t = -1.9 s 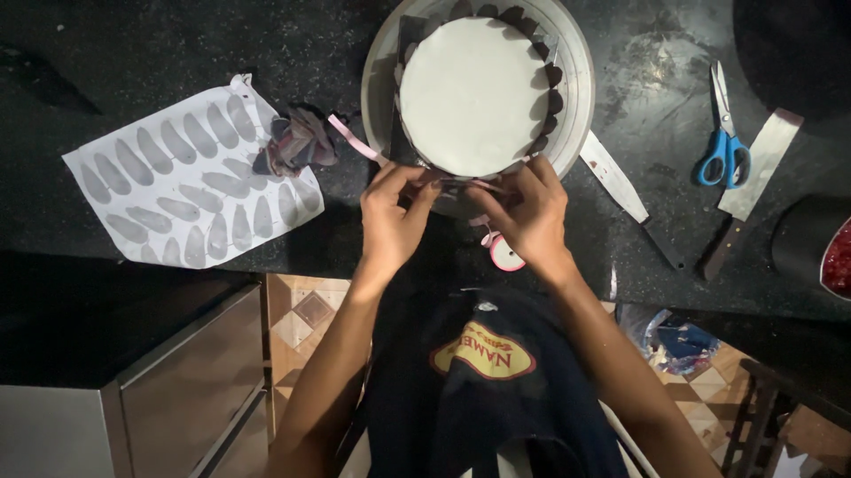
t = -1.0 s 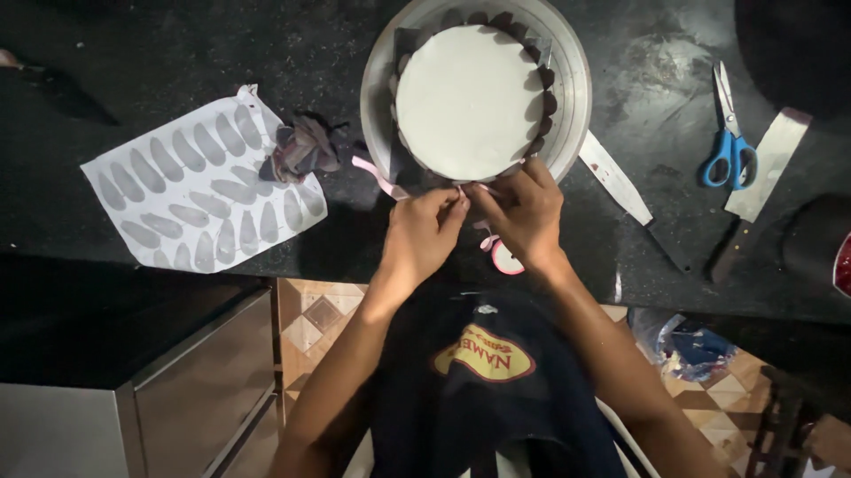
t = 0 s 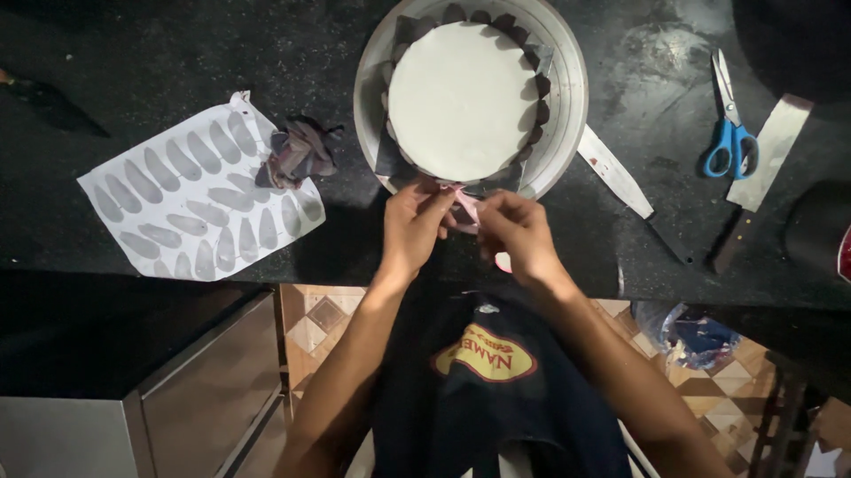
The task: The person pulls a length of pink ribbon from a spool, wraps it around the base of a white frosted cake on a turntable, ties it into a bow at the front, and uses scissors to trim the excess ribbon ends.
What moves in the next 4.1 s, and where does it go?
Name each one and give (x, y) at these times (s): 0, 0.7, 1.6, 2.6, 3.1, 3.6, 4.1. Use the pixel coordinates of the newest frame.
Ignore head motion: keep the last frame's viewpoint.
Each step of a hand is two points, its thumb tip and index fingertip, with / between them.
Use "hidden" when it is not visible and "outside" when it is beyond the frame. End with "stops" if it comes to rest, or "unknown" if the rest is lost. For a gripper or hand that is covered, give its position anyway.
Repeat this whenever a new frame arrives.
left hand: (451, 192)/(456, 193) (456, 207)/(449, 208) (445, 209)/(445, 200) (429, 191)/(420, 181) (428, 205)/(415, 191) (428, 211)/(417, 192) (422, 196)/(418, 187)
right hand: (481, 209)/(478, 218) (465, 204)/(459, 196) (465, 210)/(456, 203) (474, 202)/(471, 200) (476, 201)/(474, 204) stops

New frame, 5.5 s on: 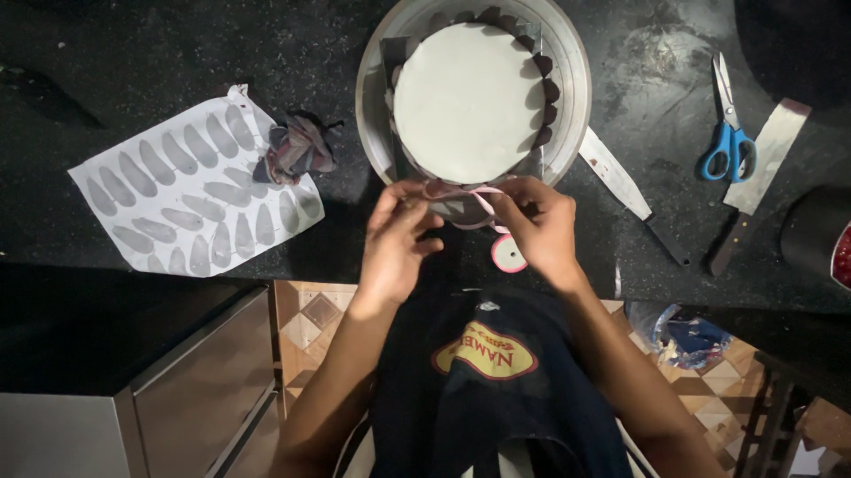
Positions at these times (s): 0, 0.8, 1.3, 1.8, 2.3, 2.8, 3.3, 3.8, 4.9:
pink ribbon: (461, 193) (459, 189) (453, 183) (446, 182) (446, 183) (446, 182) (447, 182) stops
left hand: (421, 203)/(419, 189) (426, 188)/(419, 179) (402, 177)/(399, 181) (396, 169)/(392, 168) (390, 165)/(390, 158) (392, 165)/(392, 158) (384, 161)/(388, 157) (386, 163)/(387, 154) (391, 160)/(387, 147)
right hand: (498, 194)/(497, 191) (489, 215)/(499, 206) (502, 202)/(508, 198) (496, 214)/(501, 207) (496, 217)/(499, 211) (500, 215)/(502, 212) (503, 213)/(508, 210) (506, 208)/(512, 209) (503, 200)/(501, 197)

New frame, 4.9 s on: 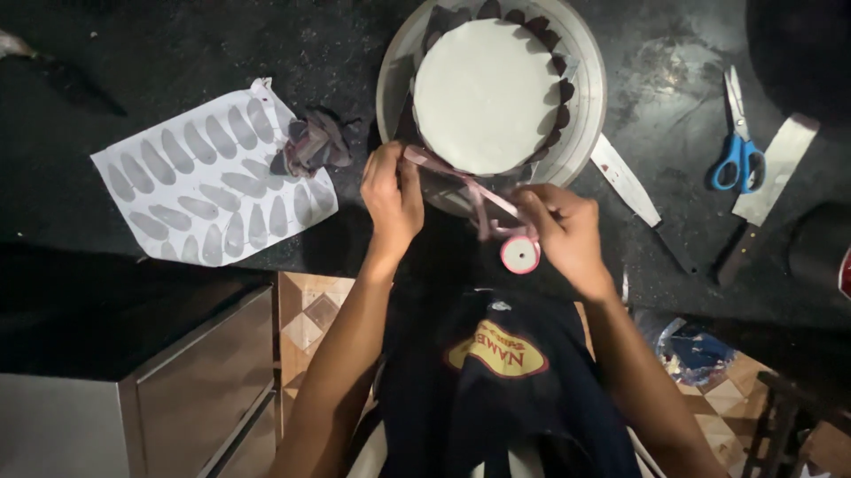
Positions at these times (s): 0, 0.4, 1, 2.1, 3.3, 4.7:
pink ribbon: (469, 185) (476, 171) (481, 177) (483, 182) (470, 178) (457, 165)
left hand: (409, 160)/(406, 147) (430, 151)/(425, 143) (426, 143)/(417, 131) (428, 152)/(424, 144) (432, 181)/(408, 152) (471, 210)/(467, 200)
right hand: (518, 202)/(515, 200) (501, 189)/(495, 189) (514, 198)/(516, 199) (537, 211)/(538, 206) (491, 212)/(513, 192) (473, 185)/(483, 179)

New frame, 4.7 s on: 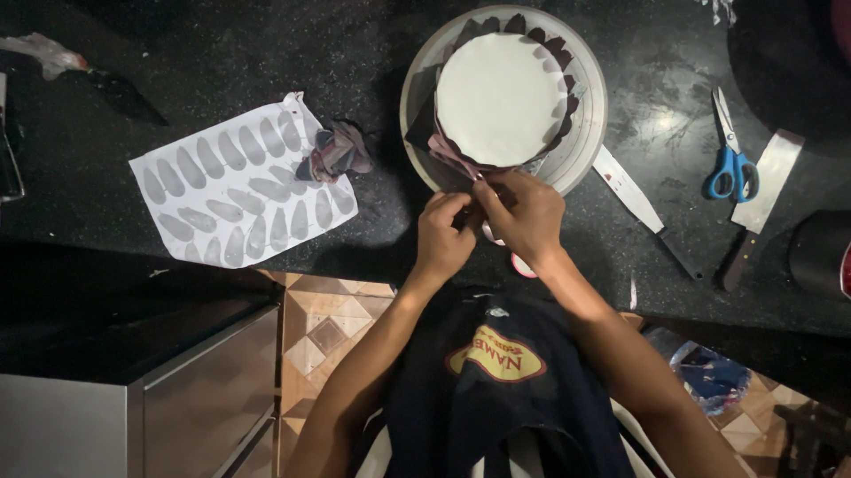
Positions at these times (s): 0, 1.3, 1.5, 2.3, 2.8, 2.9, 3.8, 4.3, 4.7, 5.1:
pink ribbon: (465, 169) (467, 173) (467, 174) (477, 175) (487, 181) stops
left hand: (479, 211)/(475, 201) (458, 175)/(459, 170) (462, 181)/(463, 173) (475, 189)/(469, 182) (465, 182)/(449, 166) (467, 185)/(452, 171) (449, 176)/(446, 175) (460, 186)/(441, 172) (498, 204)/(491, 194) (493, 190)/(500, 191)
right hand: (480, 185)/(489, 180) (488, 201)/(493, 193) (483, 195)/(486, 184) (479, 204)/(492, 182) (512, 200)/(516, 184) (512, 196)/(518, 183) (517, 201)/(521, 196) stops

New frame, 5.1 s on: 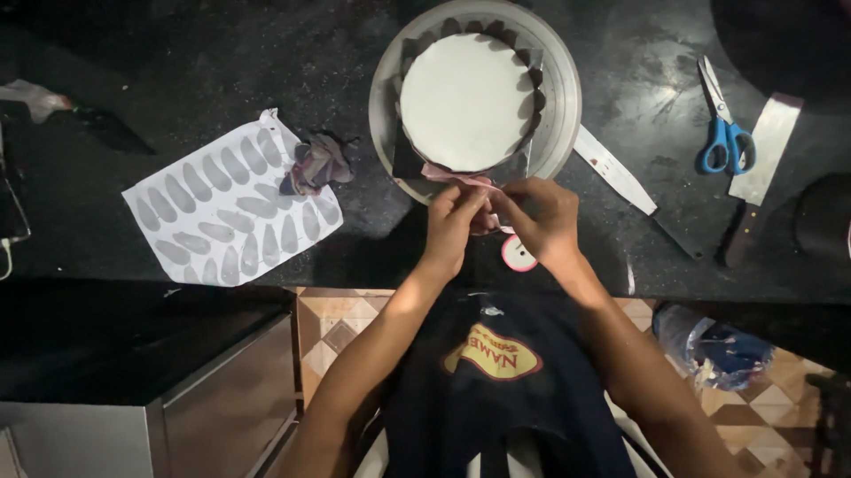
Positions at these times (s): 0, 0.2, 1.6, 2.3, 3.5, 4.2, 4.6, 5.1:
pink ribbon: (468, 182) (469, 183) (483, 192) (518, 192) (523, 205) (546, 199) stops
blue-handled scissors: (723, 122) (723, 122) (707, 119) (625, 195) (611, 209) (606, 286) (600, 127) (636, 249)
left hand: (480, 189)/(487, 189) (482, 189)/(490, 189) (501, 188)/(510, 199) (533, 198)/(537, 204) (540, 206)/(549, 210) (557, 202)/(568, 204) (553, 201)/(561, 202) (560, 195)/(567, 198)
right hand: (499, 194)/(505, 191) (502, 196)/(507, 190) (683, 156)/(689, 138) (605, 243)/(615, 208) (589, 244)/(610, 218) (605, 317)/(609, 304) (585, 161)/(599, 147) (629, 278)/(641, 258)

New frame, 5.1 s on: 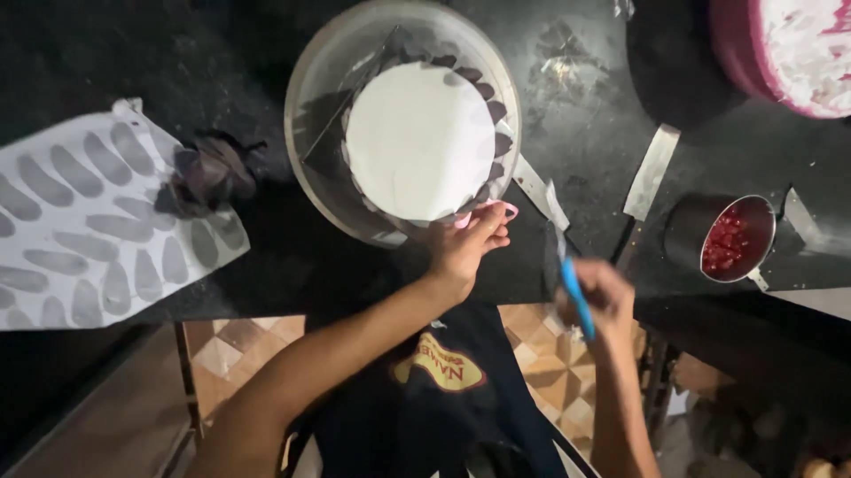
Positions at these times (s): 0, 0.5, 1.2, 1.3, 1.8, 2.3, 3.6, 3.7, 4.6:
blue-handled scissors: (565, 263) (529, 290) (528, 281) (528, 281) (520, 270) (516, 269) (511, 266) (510, 267) (572, 184)
left hand: (498, 208)/(503, 210) (497, 215)/(500, 214) (491, 215)/(499, 214) (490, 216)/(499, 215) (491, 221)/(497, 220) (493, 227)/(500, 227) (489, 232)/(496, 225) (490, 231)/(497, 224) (486, 242)/(486, 221)
right hand: (556, 288)/(566, 268) (523, 324)/(532, 293) (523, 317)/(531, 288) (524, 317)/(532, 289) (512, 308)/(522, 274) (506, 304)/(517, 274) (498, 303)/(512, 275) (497, 301)/(512, 274) (559, 208)/(579, 190)

